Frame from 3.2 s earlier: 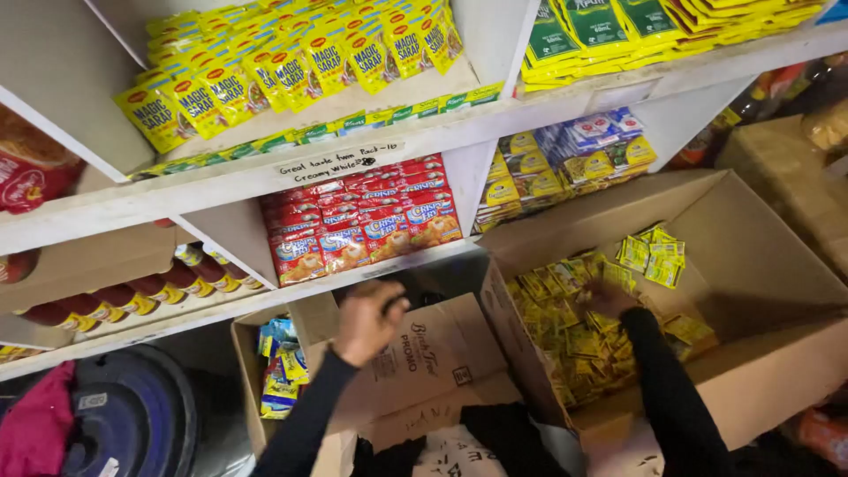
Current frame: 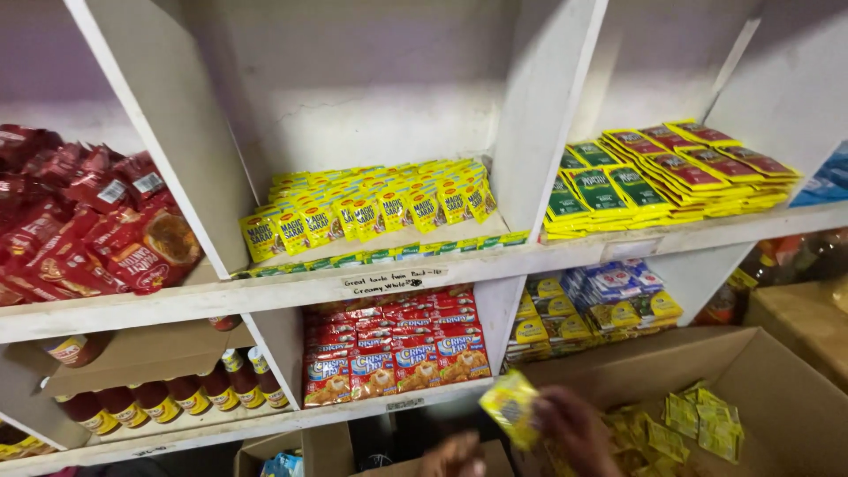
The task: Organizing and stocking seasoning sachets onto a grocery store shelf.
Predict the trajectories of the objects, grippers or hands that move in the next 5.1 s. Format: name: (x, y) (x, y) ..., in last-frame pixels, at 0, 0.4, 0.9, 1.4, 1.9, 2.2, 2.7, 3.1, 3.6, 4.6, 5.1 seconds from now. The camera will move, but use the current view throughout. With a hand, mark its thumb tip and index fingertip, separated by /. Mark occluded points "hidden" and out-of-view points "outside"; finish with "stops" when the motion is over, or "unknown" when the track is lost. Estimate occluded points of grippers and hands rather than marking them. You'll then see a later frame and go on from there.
yellow Magic Sarap sachet: (513, 407) (451, 388) (464, 423) (456, 415) (444, 395) (429, 367) (396, 271) (376, 210) (373, 220) (373, 220) (374, 212)
left hand: (478, 453)/(475, 452) (451, 408)/(452, 395) (454, 420)/(444, 429) (447, 428)/(447, 419) (432, 408)/(435, 404) (418, 378)/(410, 381) (379, 270)/(377, 255) (354, 194)/(353, 189) (359, 213)/(353, 209) (357, 208)/(349, 204) (360, 193)/(354, 195)
right hand: (544, 407)/(538, 404) (474, 396)/(470, 383) (464, 412)/(463, 412) (455, 418)/(449, 407) (453, 413)/(444, 400) (442, 382)/(436, 375) (419, 282)/(414, 275) (412, 198)/(405, 193) (425, 205)/(415, 203) (430, 213)/(428, 211) (427, 211)/(418, 199)

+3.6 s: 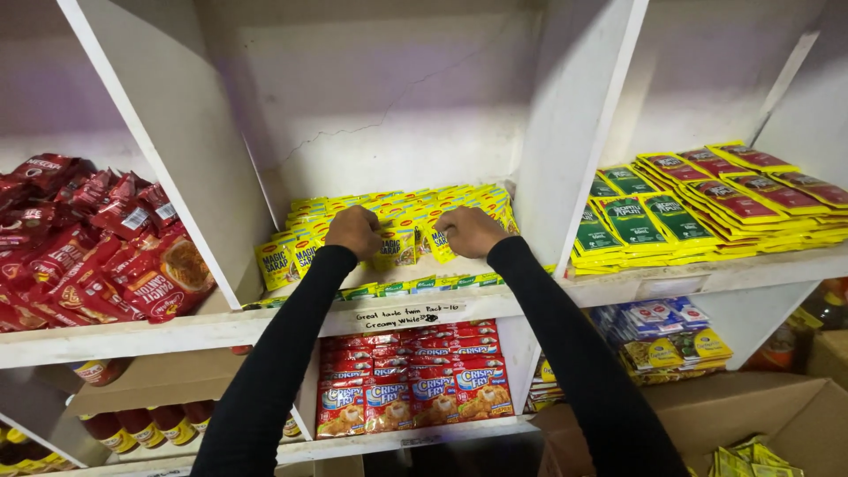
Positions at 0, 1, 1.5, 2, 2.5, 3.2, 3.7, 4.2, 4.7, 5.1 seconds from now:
yellow Magic Sarap sachet: (395, 245) (395, 244) (396, 236) (399, 205) (405, 212) (410, 231) (412, 240) stops
left hand: (381, 237)/(376, 233) (379, 232)/(371, 228) (383, 218)/(377, 219) (379, 197)/(380, 202) (387, 202)/(388, 207) (395, 217)/(390, 218) (400, 227)/(393, 226) (391, 229)/(393, 231) (390, 230)/(391, 230) (387, 230)/(386, 228)
right hand: (449, 231)/(438, 228) (454, 240)/(452, 238) (451, 237)/(441, 224) (452, 247)/(439, 217) (444, 237)/(439, 203) (427, 210)/(433, 209) (435, 216)/(434, 216) (425, 250)/(437, 216) (428, 242)/(442, 215) (432, 240)/(449, 218)

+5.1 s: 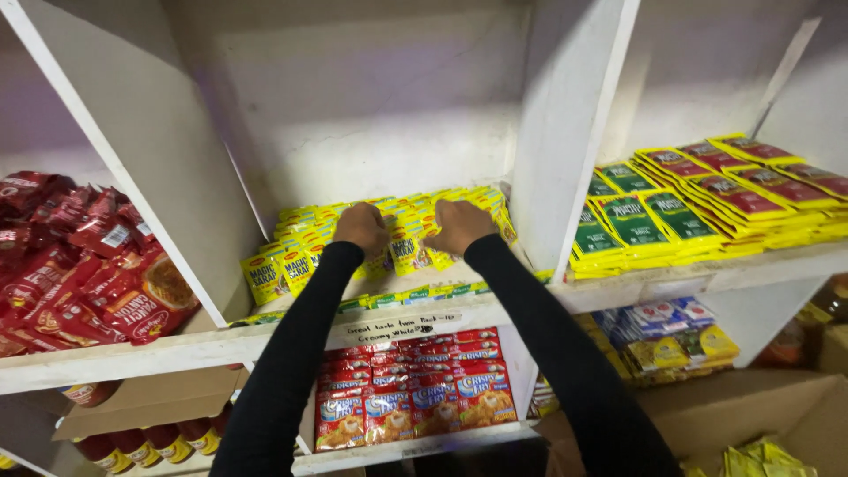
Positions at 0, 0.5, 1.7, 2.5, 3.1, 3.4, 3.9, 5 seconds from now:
yellow Magic Sarap sachet: hidden hidden hidden (563, 425) (464, 427) (440, 413) (437, 396) (470, 232)
left hand: (382, 234)/(381, 233) (505, 359)/(500, 338) outside (544, 434)/(547, 426) (453, 425)/(453, 404) (434, 420)/(431, 405) (427, 415)/(407, 418) (457, 223)/(449, 220)
right hand: (427, 244)/(445, 221) (594, 410)/(593, 386) outside (572, 450)/(561, 432) (474, 412)/(470, 410) (447, 401)/(444, 395) (437, 404)/(431, 387) (521, 222)/(513, 208)

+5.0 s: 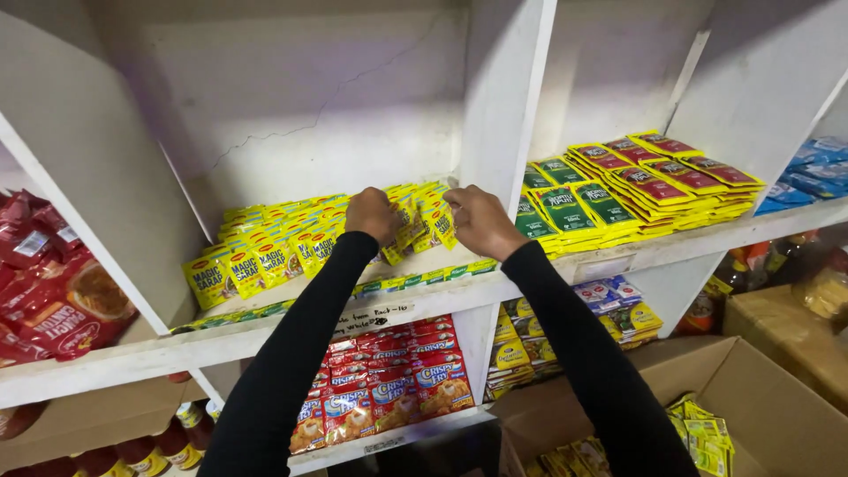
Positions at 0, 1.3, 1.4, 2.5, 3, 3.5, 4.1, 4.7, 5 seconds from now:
yellow Magic Sarap sachet: (409, 223) (424, 231) (425, 233) (425, 239) (427, 244) (425, 243) (424, 244) hidden hidden
left hand: (396, 215)/(388, 212) (416, 216)/(410, 215) (416, 219)/(413, 215) (405, 229)/(397, 223) (425, 253)/(412, 252) (419, 252)/(412, 246) (418, 257)/(411, 254) (461, 343)/(473, 328) outside
right hand: (455, 210)/(448, 196) (463, 233)/(453, 217) (464, 235)/(452, 218) (447, 244)/(433, 236) (444, 243)/(439, 239) (443, 244)/(438, 241) (442, 243)/(439, 243) (636, 383)/(613, 365) (707, 414)/(703, 407)

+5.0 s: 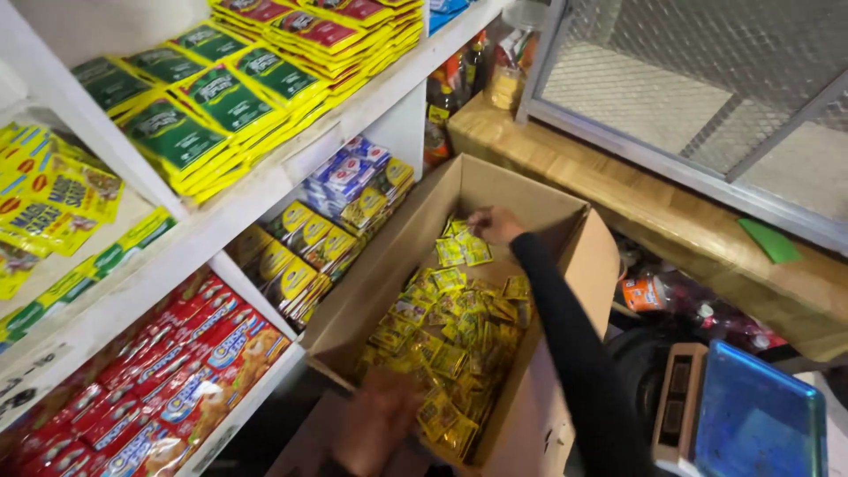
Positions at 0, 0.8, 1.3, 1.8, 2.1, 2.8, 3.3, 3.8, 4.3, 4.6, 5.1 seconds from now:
yellow and green Knorr sachet: hidden hidden hidden (395, 301) (387, 283) (332, 345) (234, 404) outside outside outside outside
left hand: (412, 398)/(410, 385) (429, 427)/(427, 414) (429, 417)/(427, 416) (422, 420)/(418, 423) (409, 387)/(409, 371) (312, 376)/(300, 351) (211, 444)/(213, 432) outside outside outside outside
right hand: (472, 232)/(469, 227) (451, 283)/(453, 258) (419, 309)/(419, 281) (410, 298)/(411, 292) (404, 292)/(400, 283) (346, 329)/(339, 326) (253, 367)/(255, 374) (196, 423)/(184, 443) (142, 466)/(127, 461) outside outside

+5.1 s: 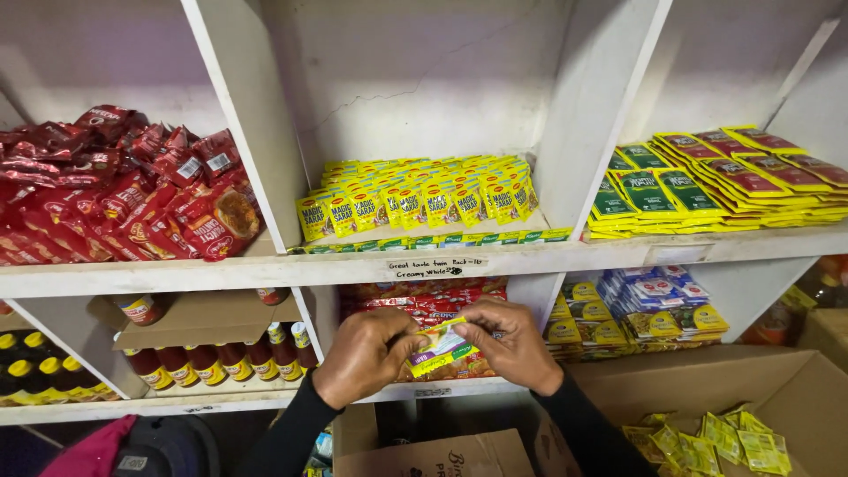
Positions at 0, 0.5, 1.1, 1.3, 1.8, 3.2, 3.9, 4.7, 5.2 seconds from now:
yellow and green Knorr sachet: (441, 346) (442, 342) (523, 209) (529, 203) (537, 211) (525, 195) (536, 221) (537, 235) (536, 238)
left hand: (425, 342)/(418, 338) (412, 336)/(403, 330) (486, 206)/(490, 205) (503, 195)/(503, 192) (518, 199)/(517, 198) (508, 177)/(507, 180) (519, 204)/(519, 207) (516, 228)/(528, 226) (513, 229)/(526, 229)
right hand: (457, 330)/(456, 327) (470, 332)/(469, 327) (559, 207)/(560, 202) (565, 196)/(564, 193) (565, 203)/(561, 197) (533, 190)/(532, 177) (559, 206)/(559, 207) (558, 222)/(559, 223) (562, 230)/(561, 229)

